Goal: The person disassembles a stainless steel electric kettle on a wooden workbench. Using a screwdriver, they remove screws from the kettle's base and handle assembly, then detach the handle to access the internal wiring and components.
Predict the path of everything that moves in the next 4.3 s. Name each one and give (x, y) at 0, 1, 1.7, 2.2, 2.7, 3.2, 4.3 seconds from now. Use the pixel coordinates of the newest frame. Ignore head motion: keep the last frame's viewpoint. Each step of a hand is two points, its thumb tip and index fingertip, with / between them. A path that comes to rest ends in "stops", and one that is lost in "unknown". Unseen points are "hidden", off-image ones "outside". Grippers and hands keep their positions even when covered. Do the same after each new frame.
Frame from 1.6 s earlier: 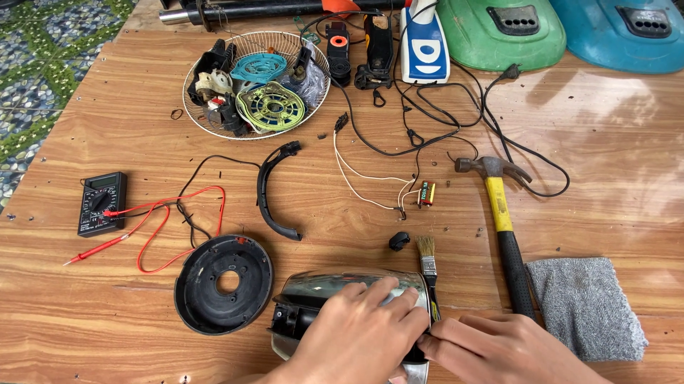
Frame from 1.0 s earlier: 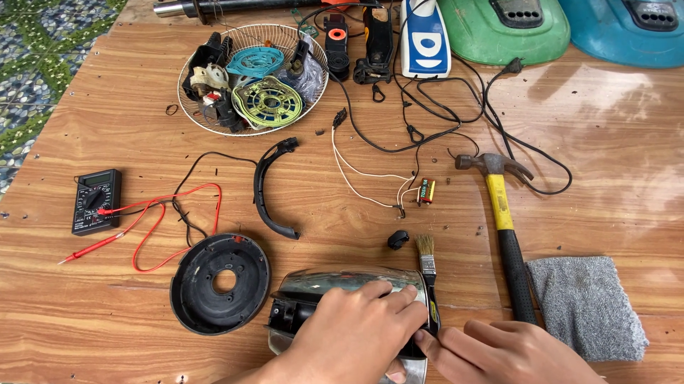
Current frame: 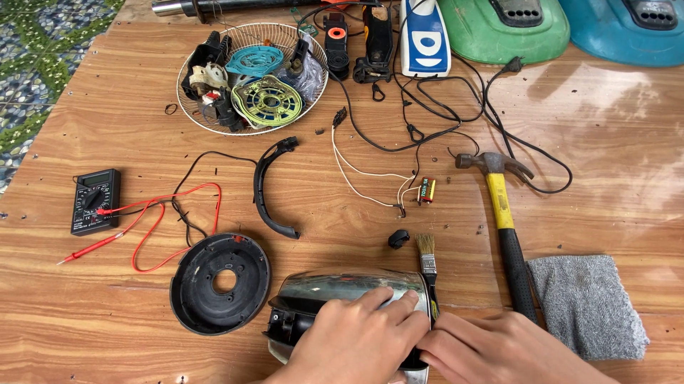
stainless steel kettle with black handle: (347, 326) (350, 327) (348, 329) (348, 330) (349, 329) (352, 329) (362, 333)
clear-handled tester screwdriver: hidden hidden (476, 361) outside (466, 376) (465, 372) outside
left hand: (402, 352)/(407, 329) (402, 355)/(412, 329) (399, 360)/(409, 329) (405, 359)/(415, 327) (400, 369)/(415, 323) (409, 347)/(415, 331) (415, 339)/(421, 323)

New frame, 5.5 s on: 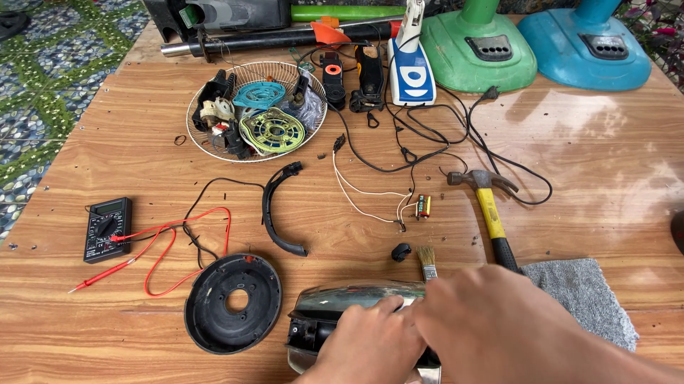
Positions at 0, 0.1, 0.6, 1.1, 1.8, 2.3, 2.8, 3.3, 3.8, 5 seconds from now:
stainless steel kettle with black handle: (363, 335) (362, 336) (362, 336) (362, 333) (356, 336) (361, 336) (364, 335) (366, 334) (367, 323) (363, 283)
clear-handled tester screwdriver: hidden hidden hidden hidden (449, 347) (447, 347) (443, 349) (485, 352) (614, 293) (446, 221)
left hand: (413, 349)/(419, 330) (412, 344)/(415, 336) (412, 342)/(425, 317) (412, 357)/(424, 326) (404, 354)/(408, 328) (397, 361)/(400, 329) (400, 367)/(402, 328) (406, 379)/(405, 330) (407, 321)/(405, 331) (396, 289)/(406, 283)
right hand: (451, 342)/(455, 348) (454, 341)/(456, 345) (424, 348)/(429, 367) (478, 321)/(482, 339) (431, 355)/(439, 345) (434, 345)/(441, 342) (438, 348)/(442, 341) (466, 344)/(466, 332) (588, 295)/(580, 293) (445, 229)/(455, 228)

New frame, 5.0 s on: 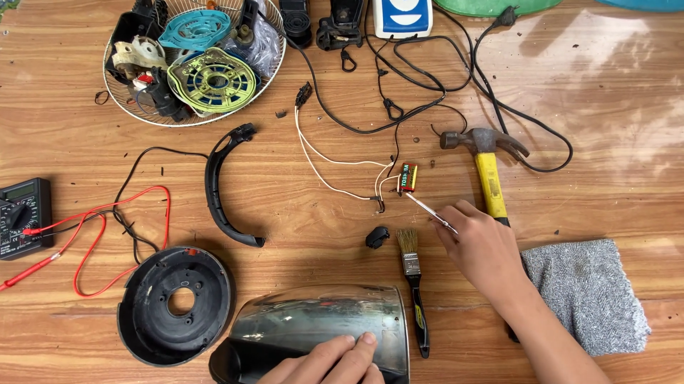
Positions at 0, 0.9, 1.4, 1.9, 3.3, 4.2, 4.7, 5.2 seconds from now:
stainless steel kettle with black handle: (315, 347) (295, 380) (296, 375) (301, 377) (314, 378) (316, 375) (314, 382) outside
clear-handled tester screwdriver: (438, 218) hidden hidden hidden outside outside hidden hidden
left hand: (359, 354)/(372, 346) (351, 376)/outside (354, 370)/outside (368, 378)/outside (363, 376)/(362, 383) outside/(365, 381) (368, 381)/outside outside
right hand: (437, 228)/(449, 227) (395, 377)/outside unknown

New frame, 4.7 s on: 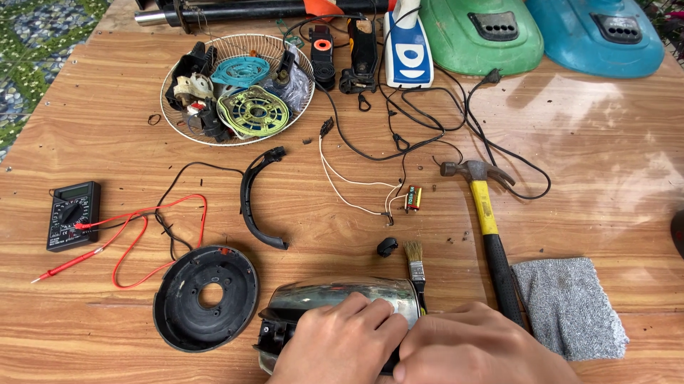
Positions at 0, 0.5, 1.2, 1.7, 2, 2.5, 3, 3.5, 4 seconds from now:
left hand: (386, 331)/(383, 337) (421, 356)/(379, 337) (392, 338)/(380, 337) (389, 336)/(381, 337) (402, 343)/(380, 335) (388, 343)/(385, 333) (405, 360)/(379, 333) (390, 348)/(382, 334) (396, 346)/(384, 335)
right hand: (409, 382)/(406, 364) (432, 360)/(426, 358) (419, 372)/(422, 362) outside/(415, 379) (455, 377)/(440, 376) (423, 375)/(386, 349) (405, 355)/(391, 329) (409, 357)/(438, 350) (421, 366)/(472, 355)

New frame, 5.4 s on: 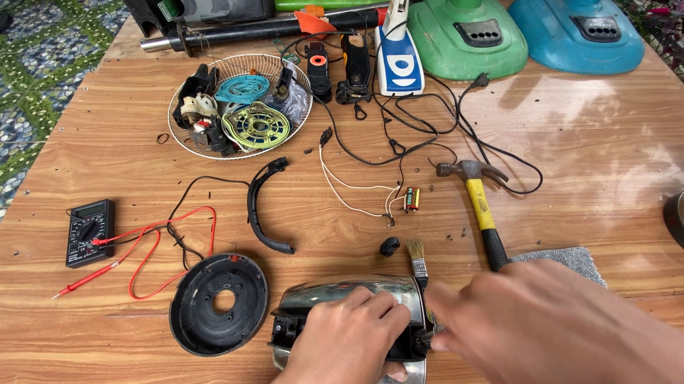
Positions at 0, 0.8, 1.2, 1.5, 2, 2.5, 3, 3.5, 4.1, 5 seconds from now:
clear-handled tester screwdriver: (433, 337) (447, 331) (435, 348) hidden hidden hidden hidden (463, 308) (496, 339) hidden
left hand: (395, 373)/(388, 326) (401, 369)/(390, 328) (392, 330)/(388, 329) (398, 328)/(391, 326) (401, 352)/(398, 317) (410, 362)/(392, 319) (415, 361)/(395, 318) (405, 361)/(399, 316) (397, 355)/(394, 322) (395, 315)/(390, 322)
right hand: (438, 348)/(465, 324) (444, 331)/(484, 328) (468, 337)/(483, 356) (452, 333)/(446, 343) (441, 325)/(459, 351) (440, 327)/(466, 350) (452, 327)/(432, 305) (423, 315)/(436, 265) (555, 339)/(491, 361) (512, 337)/(503, 341)

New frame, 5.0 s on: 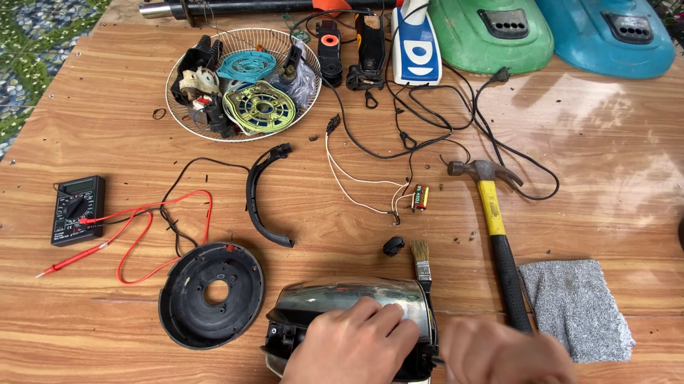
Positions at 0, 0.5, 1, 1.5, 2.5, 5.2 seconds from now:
stainless steel kettle with black handle: (348, 334) (348, 332) (347, 335) (341, 335) (338, 362) (360, 329)
clear-handled tester screwdriver: hidden hidden (516, 367) (485, 370) hidden hidden
left hand: (397, 333)/(393, 340) (394, 328)/(391, 339) (394, 378)/(397, 330) (402, 337)/(401, 332) outside/(381, 350) (328, 282)/(311, 304)
right hand: outside/(517, 378) (477, 371)/(471, 378) (563, 370)/outside (505, 355)/outside (481, 376)/(489, 376) (480, 375)/outside

